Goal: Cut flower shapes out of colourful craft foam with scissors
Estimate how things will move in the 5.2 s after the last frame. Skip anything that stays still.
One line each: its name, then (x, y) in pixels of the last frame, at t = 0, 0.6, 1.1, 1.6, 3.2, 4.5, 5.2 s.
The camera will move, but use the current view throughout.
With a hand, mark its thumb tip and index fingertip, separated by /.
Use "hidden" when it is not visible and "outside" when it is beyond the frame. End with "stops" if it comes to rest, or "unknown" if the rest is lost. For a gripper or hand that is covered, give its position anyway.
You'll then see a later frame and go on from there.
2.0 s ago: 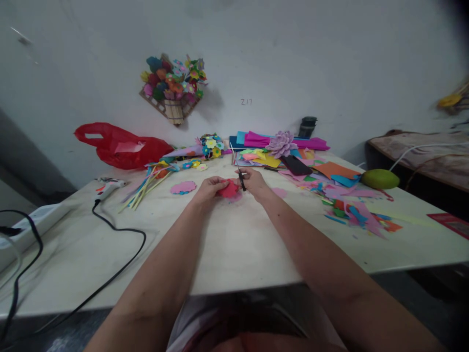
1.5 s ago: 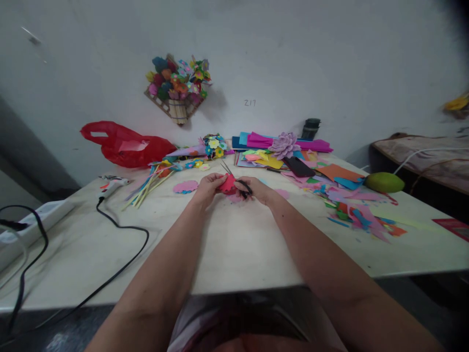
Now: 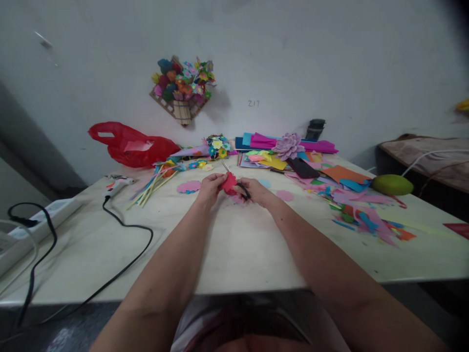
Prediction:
black-handled scissors: (238, 184) (230, 169) (200, 167) (170, 168) (213, 196) stops
red foam flower: (229, 182) (215, 178) (186, 182) (162, 182) (199, 202) stops
left hand: (229, 175)/(224, 178) (222, 170)/(213, 176) (193, 176)/(189, 177) (169, 174)/(167, 173) unknown
right hand: (230, 188)/(234, 189) (219, 173)/(225, 167) (190, 174)/(196, 169) (159, 176)/(169, 172) unknown

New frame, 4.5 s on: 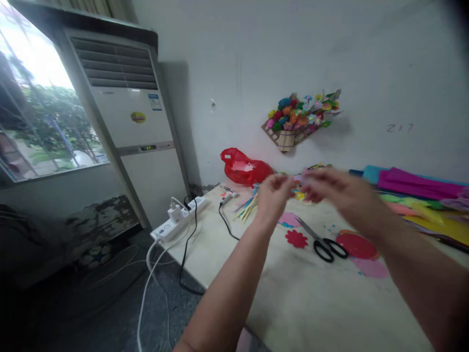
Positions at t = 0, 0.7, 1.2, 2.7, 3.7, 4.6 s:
black-handled scissors: (322, 242) (315, 239) (316, 238) (362, 223) (361, 227) (365, 228)
red foam flower: (296, 239) (296, 239) (300, 240) (333, 232) (333, 234) (338, 238)
left hand: (291, 170)/(292, 173) (298, 236)/(288, 223) (296, 234)/(293, 225) (328, 224)/(317, 223) (338, 231)/(327, 228) (342, 234)/(331, 234)
right hand: (301, 188)/(295, 183) (330, 243)/(320, 240) (331, 244)/(324, 240) (351, 225)/(349, 222) (341, 231)/(353, 223) (344, 230)/(357, 222)

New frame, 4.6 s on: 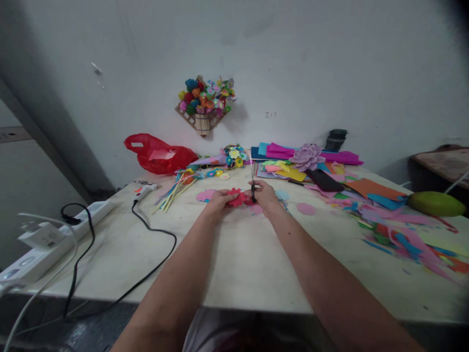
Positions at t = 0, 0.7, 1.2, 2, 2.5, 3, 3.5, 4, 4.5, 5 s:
black-handled scissors: (253, 186) (249, 190) (244, 195) (244, 196) (244, 196) (243, 196) (244, 196) (244, 196) (244, 197) (251, 188)
red foam flower: (235, 198) (230, 191) (227, 190) (228, 191) (228, 191) (230, 195) (229, 195) (229, 195) (229, 196) (235, 201)
left hand: (241, 194)/(237, 197) (236, 187)/(233, 189) (233, 186)/(228, 189) (234, 187)/(227, 190) (234, 187)/(227, 190) (236, 188)/(230, 192) (234, 187)/(225, 192) (233, 187)/(226, 191) (233, 187)/(226, 191) (241, 192)/(235, 196)
right hand: (242, 191)/(250, 184) (241, 192)/(246, 197) (239, 199)/(245, 204) (240, 200)/(244, 204) (240, 200)/(244, 203) (238, 199)/(245, 203) (239, 201)/(245, 205) (241, 201)/(245, 205) (240, 202)/(244, 204) (240, 196)/(245, 189)

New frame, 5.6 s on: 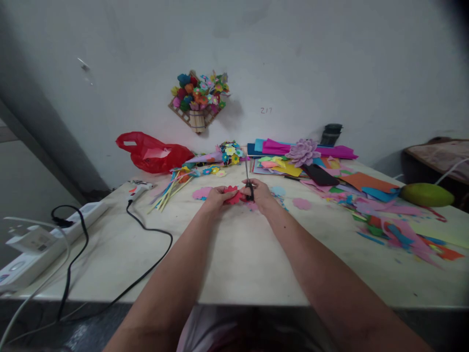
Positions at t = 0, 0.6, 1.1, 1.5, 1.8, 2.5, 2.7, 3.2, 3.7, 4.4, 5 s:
black-handled scissors: (248, 183) (242, 191) stops
left hand: (240, 192)/(234, 193) (233, 187)/(227, 189) (233, 186)/(224, 189) (233, 186)/(225, 188) (232, 186)/(224, 188) (232, 186)/(225, 187) (231, 186)/(225, 187) (231, 185)/(224, 186) (232, 186)/(228, 186) stops
right hand: (239, 189)/(244, 183) (237, 195)/(242, 200) (237, 197)/(243, 201) stops

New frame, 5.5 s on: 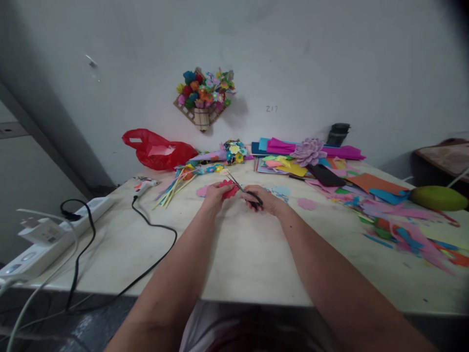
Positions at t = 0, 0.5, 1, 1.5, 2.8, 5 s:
black-handled scissors: (245, 192) (244, 191) (245, 191) (249, 188) (266, 178) (273, 181)
red foam flower: (229, 189) (229, 189) (229, 188) (231, 188) (239, 194) (233, 180)
left hand: (237, 184)/(233, 185) (236, 185)/(232, 184) (237, 184)/(232, 184) (236, 183)/(235, 183) (243, 193)/(238, 192) (233, 179)/(229, 186)
right hand: (241, 197)/(247, 201) (240, 198)/(247, 201) (241, 198)/(247, 200) (242, 194)/(247, 199) (248, 187)/(252, 179) (256, 180)/(263, 177)

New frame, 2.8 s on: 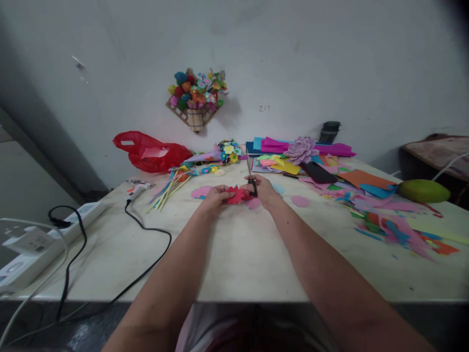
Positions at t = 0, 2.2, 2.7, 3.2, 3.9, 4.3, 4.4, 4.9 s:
black-handled scissors: (251, 179) (262, 181) (262, 180) (265, 182) (263, 185) (263, 184) (261, 184) (261, 188)
red foam flower: (234, 195) (227, 180) (212, 181) (206, 190) stops
left hand: (237, 193)/(232, 193) (227, 180)/(223, 187) (209, 180)/(205, 186) (199, 190)/(197, 192) (247, 195)/(236, 192) (245, 194)/(236, 193) (244, 193)/(236, 193) (238, 190)/(237, 192)
right hand: (242, 186)/(246, 179) (250, 180)/(257, 176) (261, 183)/(263, 179) (266, 187)/(266, 185) (267, 189)/(269, 187) (268, 189)/(266, 186) (267, 189)/(265, 187) (254, 195)/(260, 193)

